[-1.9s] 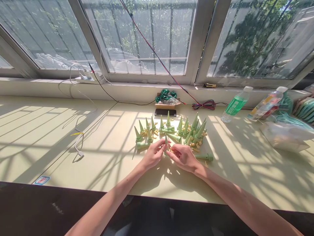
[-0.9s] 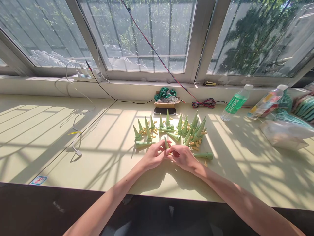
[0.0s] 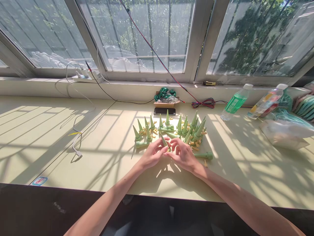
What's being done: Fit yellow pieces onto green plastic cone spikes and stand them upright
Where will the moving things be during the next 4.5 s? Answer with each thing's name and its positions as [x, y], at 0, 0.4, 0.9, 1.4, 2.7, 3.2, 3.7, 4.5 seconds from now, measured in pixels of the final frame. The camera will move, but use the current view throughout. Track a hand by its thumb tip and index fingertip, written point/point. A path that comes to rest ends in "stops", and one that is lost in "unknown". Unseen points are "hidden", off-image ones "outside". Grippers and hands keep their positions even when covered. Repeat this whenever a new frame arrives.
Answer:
left hand: [170, 147]/[172, 140] [170, 150]/[173, 143] [170, 153]/[170, 153] [168, 152]/[170, 151] [166, 149]/[160, 154] stops

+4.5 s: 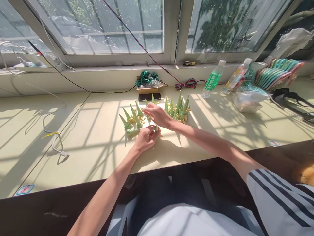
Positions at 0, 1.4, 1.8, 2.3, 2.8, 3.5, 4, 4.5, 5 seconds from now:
green plastic cone spike: [156, 129] [151, 125] [148, 124] [148, 124] [148, 123] [149, 124] [150, 124] [151, 129] [152, 129]
small yellow plastic piece: [144, 115] [158, 126] [157, 126] [157, 126] [157, 126] stops
left hand: [159, 132]/[154, 137] [155, 126]/[153, 129] [152, 123]/[152, 125] [152, 123]/[153, 124] [152, 123]/[152, 124] [154, 125]/[154, 125] [156, 126]/[156, 125] [156, 130]/[158, 128] [156, 132]/[158, 129]
right hand: [148, 113]/[143, 116] [161, 124]/[158, 123] [160, 125]/[159, 125] [160, 125]/[159, 126] [160, 125]/[159, 125] [158, 128]/[157, 128] stops

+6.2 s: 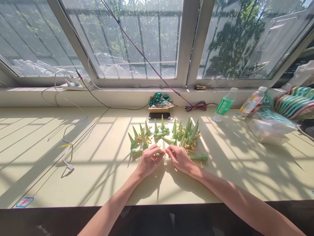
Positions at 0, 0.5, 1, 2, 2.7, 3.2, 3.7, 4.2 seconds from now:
right hand: [166, 150]/[170, 157] [165, 150]/[165, 152] [166, 150]/[170, 157] [166, 151]/[164, 152] [165, 152]/[166, 155] [165, 152]/[165, 154] [166, 151]/[169, 157] [166, 151]/[172, 158]

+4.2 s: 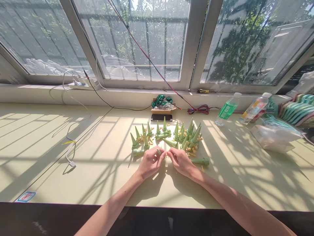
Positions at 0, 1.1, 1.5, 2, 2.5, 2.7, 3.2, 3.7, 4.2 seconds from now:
green plastic cone spike: [159, 153] [158, 152] [166, 127] [171, 125] [171, 127] [169, 139] stops
small yellow plastic piece: [166, 153] [165, 151] [169, 125] [173, 123] hidden hidden hidden hidden hidden
left hand: [166, 153]/[165, 158] [163, 151]/[164, 154] [170, 126]/[171, 127] [174, 124]/[173, 125] [171, 129]/[171, 128] [167, 133]/[169, 130] [168, 133]/[168, 131] [170, 133]/[170, 131] [167, 140]/[169, 133]
right hand: [167, 153]/[172, 160] [167, 151]/[173, 160] [163, 159]/[171, 165] [162, 159]/[172, 166] [162, 160]/[172, 166] [162, 160]/[171, 167] [162, 160]/[171, 166] [163, 161]/[170, 167] [163, 161]/[168, 168]

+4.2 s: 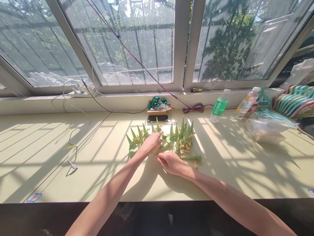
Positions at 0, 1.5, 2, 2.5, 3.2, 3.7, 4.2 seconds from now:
green plastic cone spike: [162, 137] [151, 137] [152, 138] [151, 141] [150, 144] [152, 144] [153, 147]
left hand: [162, 140]/[164, 133] [149, 145]/[150, 140] [150, 145]/[152, 140] [151, 146]/[151, 141] [153, 145]/[155, 143] [154, 146]/[156, 145] [157, 149]/[159, 145]
right hand: [159, 159]/[163, 166] [152, 163]/[148, 157] unknown

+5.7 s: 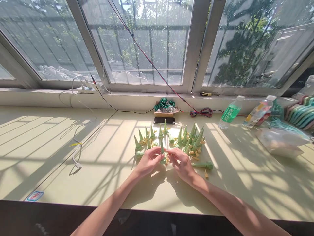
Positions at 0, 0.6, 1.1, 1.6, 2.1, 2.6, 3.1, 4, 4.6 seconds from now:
green plastic cone spike: [162, 151] [164, 153] [165, 155] [160, 149] [165, 154] [166, 153] [165, 153] [167, 156] [163, 154]
left hand: [165, 155]/[167, 152] [166, 157]/[168, 154] [167, 158]/[170, 156] [164, 151]/[166, 150] [167, 157]/[169, 155] [166, 153]/[166, 149] [164, 152]/[165, 153] [166, 153]/[165, 151] [161, 148]/[163, 167]
right hand: [170, 156]/[164, 152] [169, 154]/[171, 163] [171, 152]/[174, 163] [167, 157]/[165, 154] [169, 154]/[175, 166] [172, 152]/[175, 162] [170, 154]/[171, 162] [174, 150]/[174, 161] [170, 159]/[169, 162]

